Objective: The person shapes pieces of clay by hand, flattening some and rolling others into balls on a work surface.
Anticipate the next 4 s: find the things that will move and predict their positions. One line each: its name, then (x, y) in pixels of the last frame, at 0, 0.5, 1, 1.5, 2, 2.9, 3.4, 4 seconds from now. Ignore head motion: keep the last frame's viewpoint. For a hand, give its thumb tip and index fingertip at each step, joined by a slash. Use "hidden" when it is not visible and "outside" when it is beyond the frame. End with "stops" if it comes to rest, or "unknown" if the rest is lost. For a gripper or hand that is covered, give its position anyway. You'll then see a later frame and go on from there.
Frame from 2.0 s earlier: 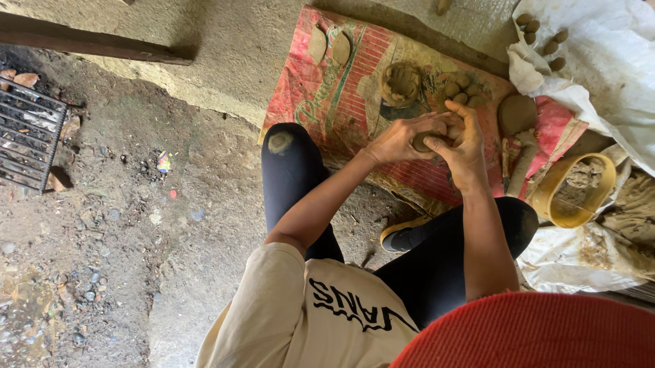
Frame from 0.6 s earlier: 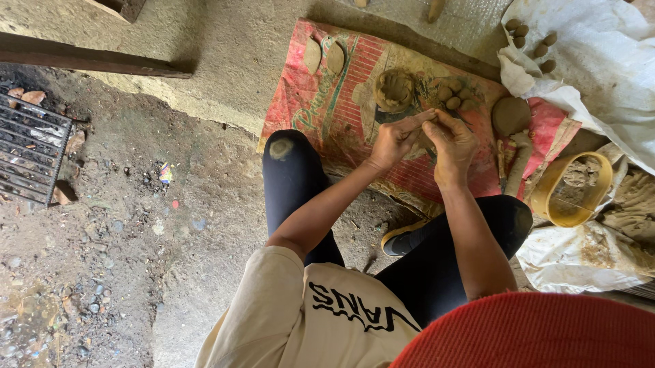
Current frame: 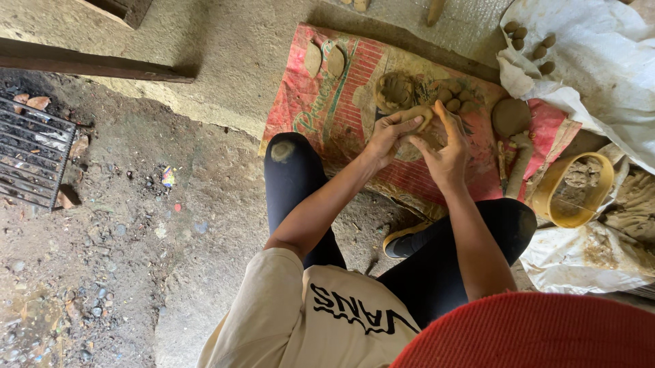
flat oval clay petal: (416, 117) (418, 124) (401, 111) (405, 114) (399, 117) (420, 97) (419, 98) (410, 101)
bunch of small clay balls: (456, 96) (456, 96) (456, 96) (453, 96) (480, 110) (490, 105) (479, 110) (475, 111)
cup-shaped clay flower base: (395, 92) (395, 92) (395, 92) (395, 92) (395, 92) (392, 94) (391, 95) (365, 92)
left hand: (416, 121)/(419, 112) (419, 126)/(424, 121) (410, 125)/(404, 101) (407, 129)/(406, 95) (399, 135)/(401, 103) (408, 108)/(429, 83) (386, 121)/(399, 73) (364, 118)/(373, 68)
right hand: (410, 138)/(436, 104) (430, 133)/(435, 116) (489, 110)/(500, 107) (433, 105)/(449, 82) (459, 106)/(478, 103) (449, 110)/(466, 96) (436, 112)/(459, 97) (401, 110)/(422, 82)

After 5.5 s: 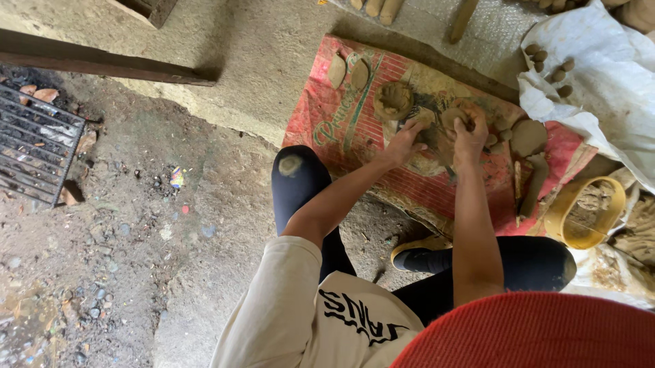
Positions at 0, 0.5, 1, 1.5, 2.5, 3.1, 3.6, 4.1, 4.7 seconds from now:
flat oval clay petal: (452, 120) (462, 145) (454, 162) (452, 161) (448, 106) stops
rounded clay piece: hidden hidden hidden hidden hidden (452, 121) (447, 141) (441, 165) (425, 149)
left hand: (424, 144)/(425, 123) (459, 171)/(491, 124) (451, 186)/(491, 154) (452, 188)/(493, 142) (404, 157)/(402, 135) (410, 139)/(406, 136) (440, 125)/(462, 134) (401, 153)/(428, 128) (432, 116)/(449, 129)
right hand: (455, 119)/(465, 112) (456, 148)/(461, 134) (440, 161)/(443, 152) (456, 164)/(457, 151) (448, 109)/(453, 109) (442, 125)/(456, 112) (435, 120)/(464, 103) (433, 139)/(460, 109) (440, 144)/(451, 125)

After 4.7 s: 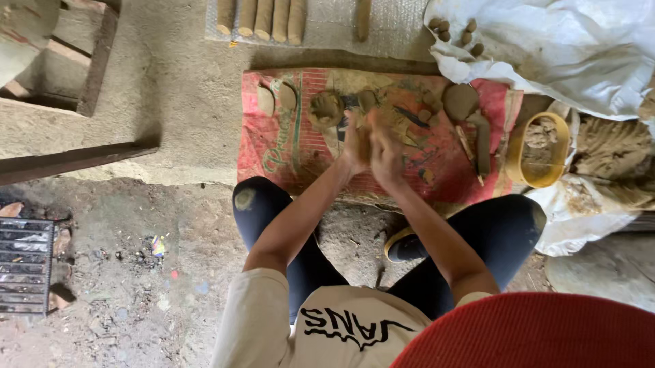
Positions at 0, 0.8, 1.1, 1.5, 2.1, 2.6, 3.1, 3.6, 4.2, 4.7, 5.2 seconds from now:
left hand: (358, 114)/(383, 119) (373, 179)/(377, 151) (378, 179)/(377, 155) (378, 176)/(378, 153) (379, 182)/(378, 158) (379, 186)/(377, 155) (378, 190)/(380, 163) (380, 185)/(379, 155) (379, 189)/(379, 159) (371, 186)/(376, 154) (373, 187)/(372, 154)
right hand: (373, 136)/(376, 116) (367, 103)/(390, 67) (365, 111)/(381, 72) (378, 94)/(408, 59) (367, 120)/(390, 86) (403, 94)/(391, 75) (413, 105)/(401, 83) (415, 103)/(400, 78) (398, 94)/(395, 80) (398, 110)/(396, 96) (391, 135)/(396, 129)

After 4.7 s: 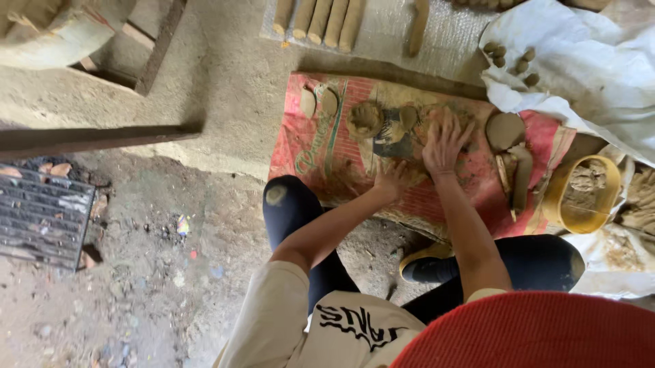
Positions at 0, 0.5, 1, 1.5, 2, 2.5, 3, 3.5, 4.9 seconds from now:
flat oval clay petal: (408, 117) (408, 117) (408, 117) (408, 117) (408, 117) (408, 117) (408, 117) (408, 117) (404, 131)
left hand: (400, 204)/(409, 172) (401, 204)/(405, 171) (397, 206)/(400, 171) (423, 194)/(438, 131) (437, 188)/(458, 148) (441, 187)/(453, 143) (445, 188)/(455, 148) (439, 187)/(450, 165) (383, 142)/(401, 125)
right hand: (438, 131)/(437, 117) (427, 156)/(433, 150) (420, 168)/(427, 153) (430, 171)/(434, 141) (425, 167)/(424, 158) (429, 169)/(432, 151) (435, 167)/(446, 139) (432, 174)/(469, 120) (450, 178)/(420, 162)

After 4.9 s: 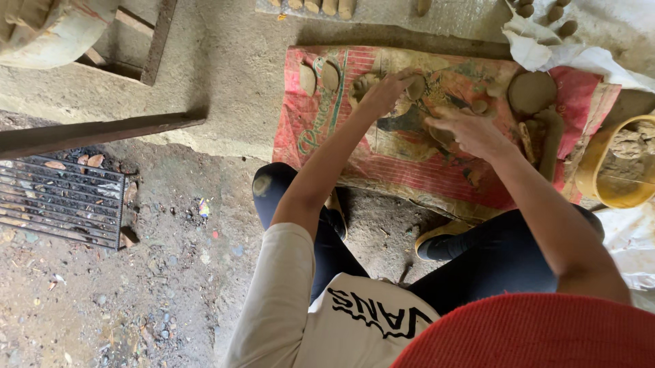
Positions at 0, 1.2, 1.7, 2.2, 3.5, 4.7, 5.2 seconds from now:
rounded clay piece: (441, 132) (428, 79) (428, 77) (429, 82) (439, 86) stops
small clay lump: hidden hidden hidden hidden hidden (474, 117) (463, 129)
left hand: (391, 101)/(411, 80) (401, 101)/(415, 75) (402, 101)/(408, 83) (395, 109)/(404, 90) (422, 184)/(433, 179) (434, 116)/(444, 123) (432, 119)/(437, 108)
right hand: (463, 138)/(429, 121) (429, 101)/(431, 73) (430, 98)/(427, 67) (437, 100)/(426, 79) (523, 82)/(516, 76) (469, 119)/(480, 109) (482, 107)/(508, 91)

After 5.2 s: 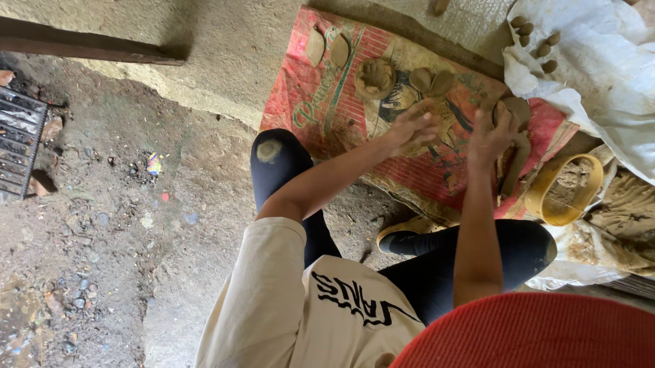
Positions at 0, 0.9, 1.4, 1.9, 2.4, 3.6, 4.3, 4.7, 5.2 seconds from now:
small clay lump: (453, 129) (436, 145) (435, 135) hidden hidden hidden hidden hidden hidden
left hand: (430, 114)/(432, 106) (433, 113)/(442, 118) (423, 139)/(421, 116) (404, 163)/(419, 140) (403, 169)/(414, 142) (403, 169)/(413, 144) (404, 171)/(415, 145) (406, 168)/(416, 146) (406, 174)/(416, 147)
right hand: (474, 113)/(497, 103) (426, 114)/(444, 90) (451, 112)/(468, 91) (435, 85)/(478, 54) (423, 85)/(462, 50) (467, 93)/(468, 67) (462, 96)/(461, 74) (457, 108)/(463, 87) (473, 95)/(476, 70)

